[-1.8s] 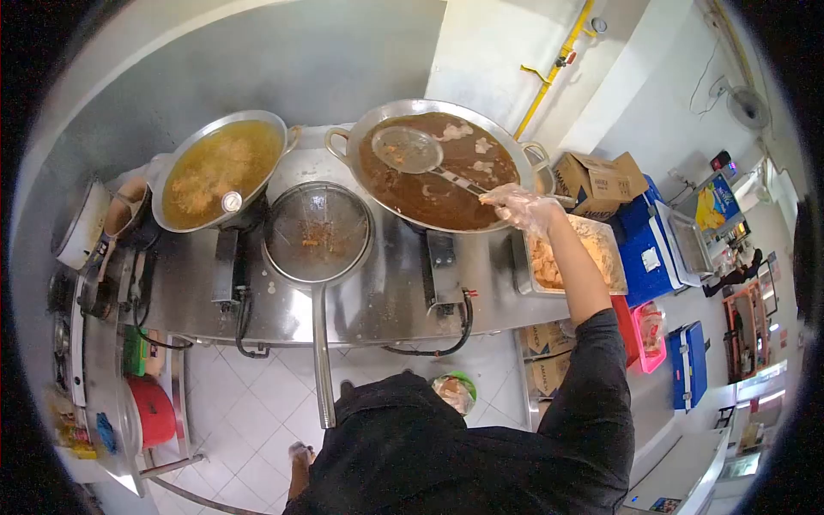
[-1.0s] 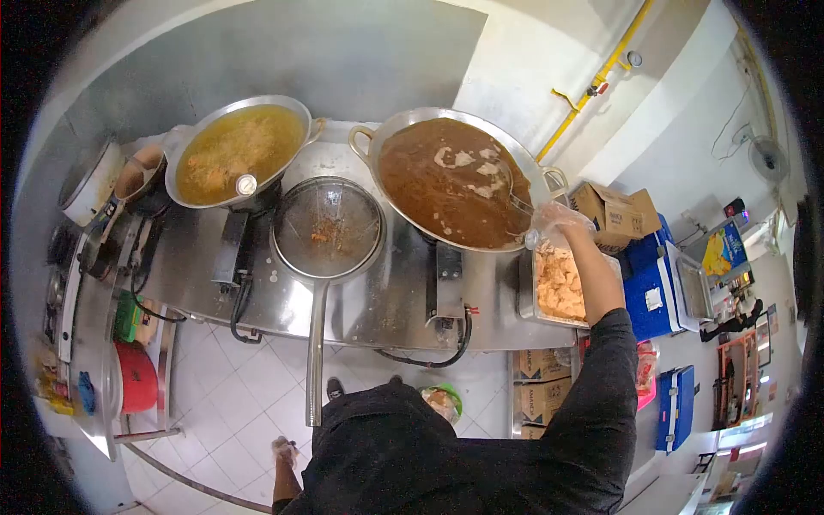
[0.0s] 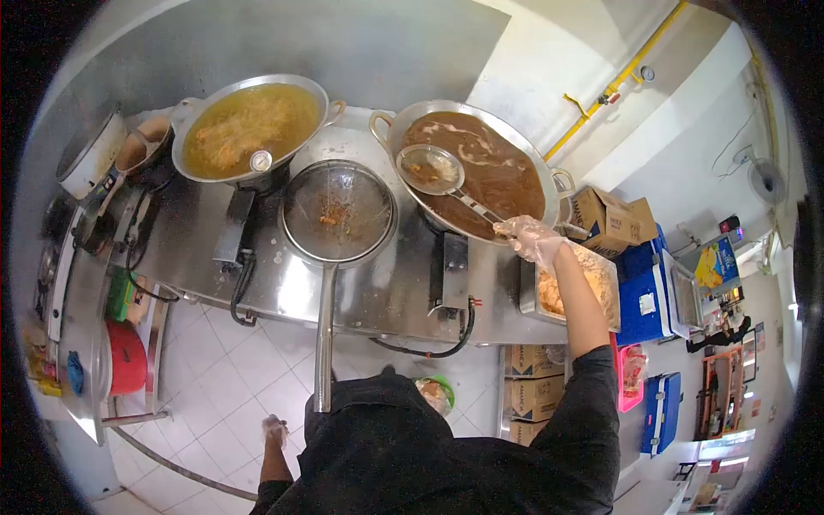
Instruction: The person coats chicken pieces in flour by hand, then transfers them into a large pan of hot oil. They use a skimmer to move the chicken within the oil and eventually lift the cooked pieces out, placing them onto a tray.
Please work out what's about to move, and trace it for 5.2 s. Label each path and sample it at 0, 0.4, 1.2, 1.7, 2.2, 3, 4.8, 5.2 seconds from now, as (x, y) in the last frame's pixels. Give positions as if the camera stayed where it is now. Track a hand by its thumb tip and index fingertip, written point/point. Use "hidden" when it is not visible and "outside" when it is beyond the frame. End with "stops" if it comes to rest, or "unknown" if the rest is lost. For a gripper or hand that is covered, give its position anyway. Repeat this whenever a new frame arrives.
long-handled mesh skimmer: (436, 174) (501, 146) (486, 160) (451, 160) (416, 158) (336, 210) stops
left hand: (276, 417)/(279, 421) (282, 424)/(282, 424) (300, 442)/(299, 444) (280, 426)/(281, 428) (270, 429)/(271, 430) (275, 453)/(273, 459) (314, 443)/(311, 443) (384, 437)/(381, 437)
right hand: (506, 228)/(500, 233) (555, 211)/(549, 208) (529, 205)/(526, 205) (503, 207)/(487, 199) (473, 232)/(465, 236) (366, 295)/(370, 286) outside (510, 470)/(507, 471)

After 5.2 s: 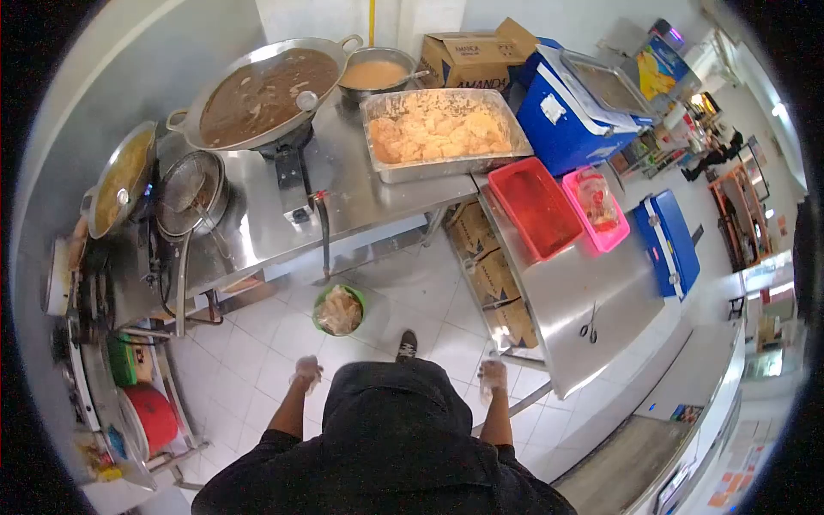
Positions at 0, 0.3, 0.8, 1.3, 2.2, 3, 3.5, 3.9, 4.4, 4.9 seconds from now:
floured chicken piece: hidden hidden hidden hidden hidden hidden hidden (415, 128) (437, 90) (350, 25)
left hand: (321, 365)/(320, 366) (347, 267)/(347, 274) (372, 164)/(363, 164) (379, 160)/(376, 158) (343, 228)/(341, 234) (325, 324)/(330, 328) (333, 308)/(341, 311) (366, 329)/(376, 331) (345, 293)/(357, 297) (338, 295)/(343, 299)
right hand: (484, 362)/(482, 365) (483, 252)/(485, 256) (509, 121)/(516, 121) (510, 128)/(513, 129) (455, 93)/(458, 92) (435, 110)/(439, 103) (396, 123)/(398, 122) (413, 136)/(408, 134) (435, 99)/(433, 95) (355, 18)/(351, 15)

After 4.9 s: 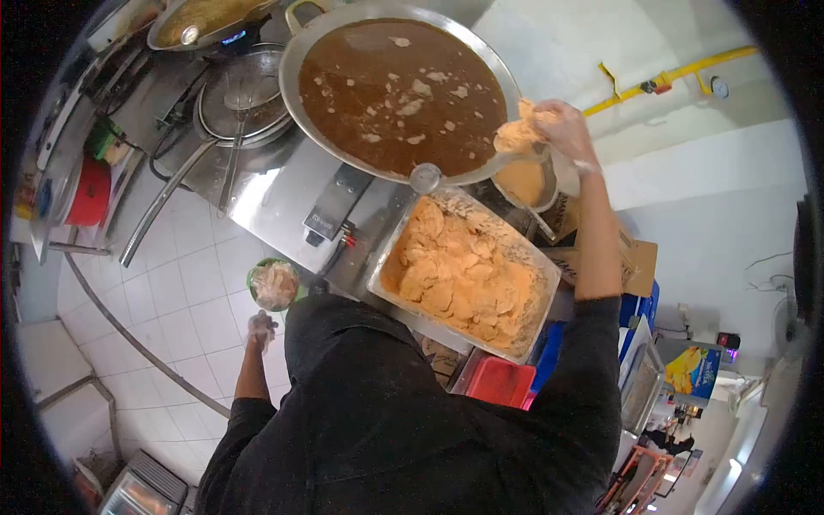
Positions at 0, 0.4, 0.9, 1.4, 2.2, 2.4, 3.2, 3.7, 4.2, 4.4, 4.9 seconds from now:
floured chicken piece: (519, 131) (487, 102) (487, 102) hidden hidden hidden hidden hidden hidden hidden hidden
floured chicken piece: hidden hidden (434, 219) (419, 227) (498, 228) (531, 172) (483, 114) hidden hidden hidden hidden
left hand: (266, 312)/(267, 319) (257, 331)/(262, 337) (262, 316)/(267, 323) (259, 294)/(267, 301) (267, 283)/(278, 289) (265, 292)/(274, 298) (264, 340)/(268, 346) (251, 304)/(260, 313) (261, 340)/(265, 348) (252, 323)/(259, 333) (260, 326)/(264, 336)
right hand: (536, 124)/(538, 112) (512, 97)/(510, 90) (436, 229)/(449, 221) (414, 227)/(421, 217) (514, 219)/(521, 209) (544, 165)/(551, 154) (483, 212)/(485, 200) (425, 237)/(424, 231) (432, 278)/(425, 272) (434, 277)/(431, 265) (431, 265)/(433, 257)

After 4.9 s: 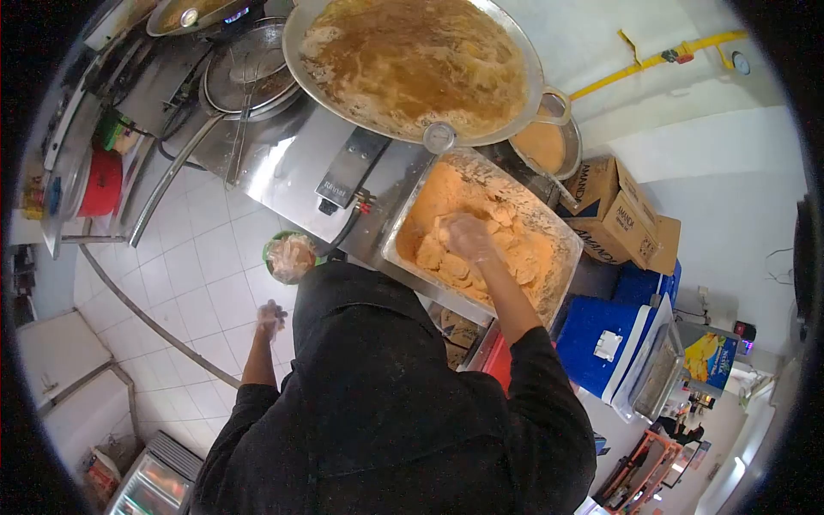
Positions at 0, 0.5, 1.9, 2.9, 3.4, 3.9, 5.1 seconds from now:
floured chicken piece: (449, 230) (539, 194) hidden hidden hidden hidden hidden
floured chicken piece: hidden hidden (508, 215) (552, 216) (424, 32) (377, 39) hidden
left hand: (274, 299)/(278, 309) (278, 304)/(279, 307) (262, 284)/(270, 294) (271, 298)/(275, 308) (266, 303)/(274, 311) (267, 334)/(275, 340) (274, 315)/(277, 324)
right hand: (449, 232)/(451, 224) (544, 187)/(548, 183) (511, 212)/(516, 206) (564, 213)/(569, 203) (448, 25)/(450, 13) (406, 24)/(403, 11) (506, 232)/(517, 225)

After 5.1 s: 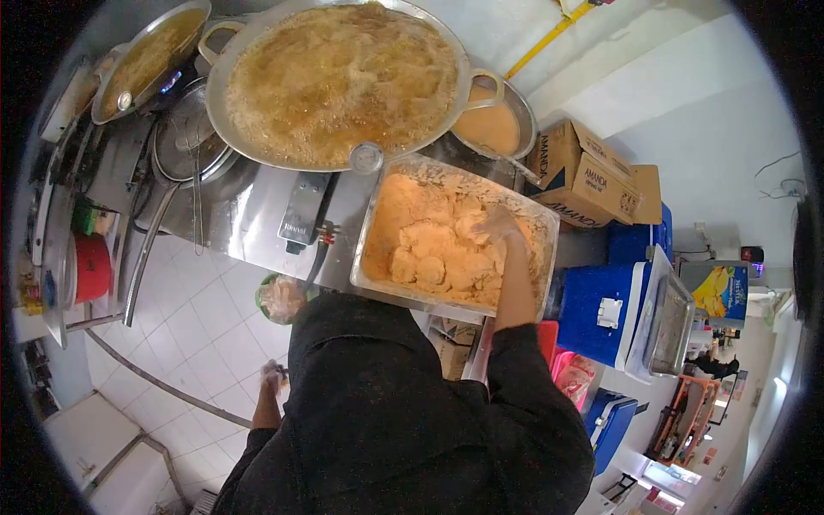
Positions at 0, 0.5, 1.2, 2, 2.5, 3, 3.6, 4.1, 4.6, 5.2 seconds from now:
floured chicken piece: (474, 228) (467, 232) (496, 214) (266, 91) hidden hidden hidden hidden hidden hidden
floured chicken piece: hidden hidden hidden hidden hidden (524, 272) (507, 261) (533, 218) (219, 65) (216, 92)
left hand: (274, 359)/(278, 367) (263, 341)/(272, 349) (265, 347)/(270, 351) (270, 373)/(280, 375) (258, 330)/(268, 338) (265, 320)/(273, 328) (263, 329)/(274, 337) (270, 342)/(273, 347) (257, 359)/(267, 363) (267, 373)/(276, 378)
right hand: (471, 227)/(484, 216) (468, 243)/(474, 216) (495, 220)/(499, 204) (280, 52)/(288, 46) (495, 261)/(489, 247) (519, 264)/(519, 251) (495, 253)/(514, 242) (535, 213)/(541, 204) (221, 63)/(231, 53) (298, 26)/(309, 18)

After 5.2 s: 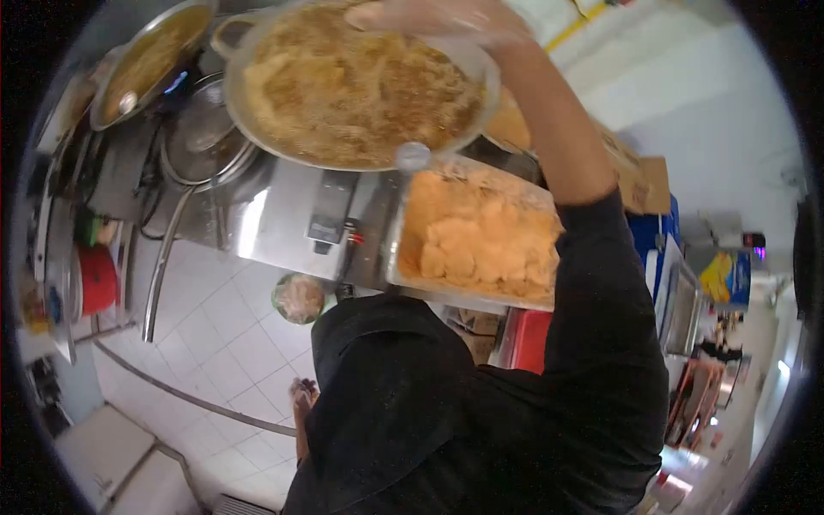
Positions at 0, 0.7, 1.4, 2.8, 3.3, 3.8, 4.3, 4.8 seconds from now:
floured chicken piece: hidden (467, 241) (509, 257) (488, 232) (532, 226) (310, 36) hidden hidden
left hand: (295, 376)/(305, 381) (281, 327)/(293, 334) (342, 261)/(347, 273) (336, 263)/(340, 274) (310, 288)/(318, 297) (295, 385)/(307, 385) (302, 381)/(314, 380) (327, 267)/(331, 276)
right hand: (372, 18)/(376, 11) (478, 248)/(477, 237) (497, 279)/(498, 279) (491, 234)/(494, 231) (535, 234)/(543, 222) (311, 23)/(317, 24) outside (492, 256)/(494, 251)

